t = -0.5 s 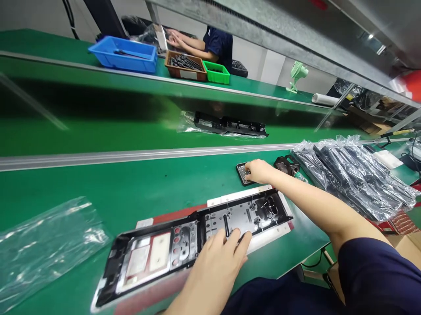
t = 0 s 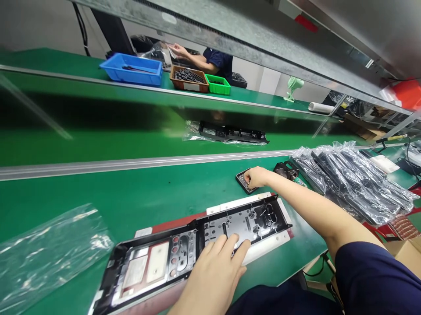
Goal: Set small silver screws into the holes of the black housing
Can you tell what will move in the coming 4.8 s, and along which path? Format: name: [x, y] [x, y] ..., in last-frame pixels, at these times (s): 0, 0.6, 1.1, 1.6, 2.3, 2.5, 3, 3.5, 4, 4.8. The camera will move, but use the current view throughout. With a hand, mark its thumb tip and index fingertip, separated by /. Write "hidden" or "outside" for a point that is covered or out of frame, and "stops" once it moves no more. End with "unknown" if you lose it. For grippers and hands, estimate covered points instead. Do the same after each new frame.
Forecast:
bunch of small silver screws: hidden hidden hidden [245, 177] [234, 243] [233, 242] [231, 242] [232, 244] stops
left hand: [235, 257]/[248, 245] [230, 228]/[232, 231] [231, 233]/[229, 229] [223, 227]/[232, 220] [230, 239]/[240, 222] [233, 239]/[239, 225] [235, 236]/[241, 230] [234, 242]/[237, 232] [235, 240]/[235, 232] [233, 246]/[235, 241]
right hand: [248, 188]/[250, 184] [249, 186]/[251, 183] [247, 188]/[249, 185] [243, 187]/[241, 187] [249, 228]/[243, 233] [259, 193]/[254, 194] [258, 183]/[256, 187] [259, 185]/[257, 185] [258, 221]/[255, 224] [261, 211]/[257, 215]

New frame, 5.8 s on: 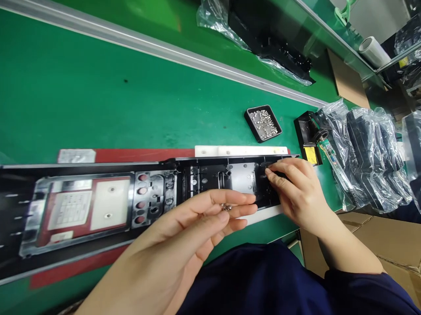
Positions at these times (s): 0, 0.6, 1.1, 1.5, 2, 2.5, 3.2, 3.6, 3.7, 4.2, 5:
bunch of small silver screws: [226, 207] [235, 214] [243, 216] [238, 216] [235, 215] [235, 216] hidden hidden hidden hidden hidden
small silver screw: hidden hidden hidden [278, 191] [271, 191] [269, 190] hidden hidden hidden hidden hidden
small silver screw: hidden hidden hidden hidden hidden hidden hidden hidden [230, 184] [232, 174] [221, 175]
left hand: [229, 208]/[231, 198] [233, 212]/[238, 199] [237, 220]/[242, 202] [232, 222]/[235, 209] [227, 197]/[243, 188] [230, 215]/[234, 198] [224, 205]/[243, 196] [212, 213]/[228, 198] [203, 214]/[222, 197] [182, 193]/[224, 184] [176, 201]/[219, 185]
right hand: [279, 180]/[266, 174] [250, 217]/[244, 216] [259, 233]/[243, 223] [282, 192]/[281, 192] [277, 188]/[272, 191] [284, 201]/[271, 195] [249, 218]/[236, 216] [241, 201]/[232, 205] [242, 182]/[236, 187] [239, 173]/[236, 179] [221, 227]/[211, 224]

